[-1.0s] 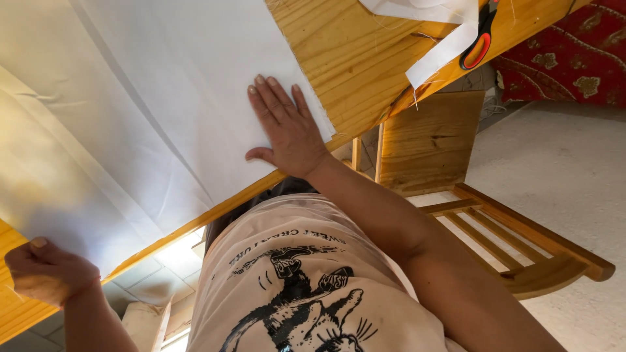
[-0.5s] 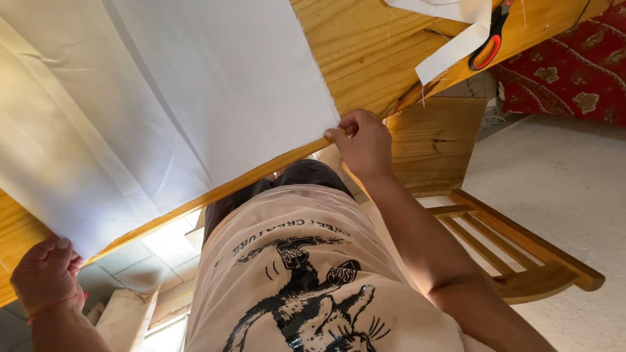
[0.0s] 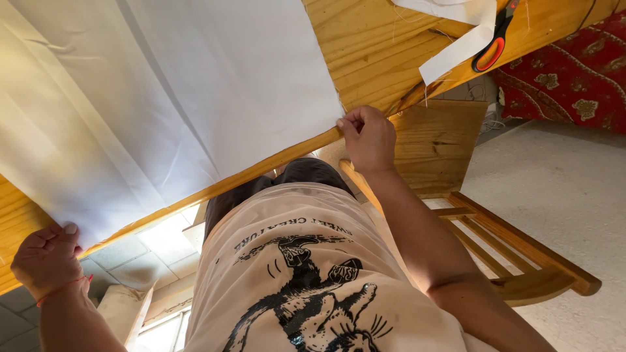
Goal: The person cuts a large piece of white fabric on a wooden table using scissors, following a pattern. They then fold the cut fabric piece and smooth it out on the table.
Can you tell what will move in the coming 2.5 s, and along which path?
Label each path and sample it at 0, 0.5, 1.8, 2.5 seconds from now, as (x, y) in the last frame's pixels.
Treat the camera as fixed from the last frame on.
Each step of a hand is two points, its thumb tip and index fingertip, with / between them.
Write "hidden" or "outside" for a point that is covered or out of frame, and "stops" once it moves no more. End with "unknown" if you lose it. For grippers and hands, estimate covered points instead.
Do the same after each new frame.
left hand: (72, 224)/(67, 228) (73, 224)/(68, 229) (84, 227)/(64, 224) (174, 171)/(106, 122)
right hand: (340, 121)/(346, 126) (340, 117)/(347, 121) (346, 115)/(351, 114) (219, 165)/(206, 98)

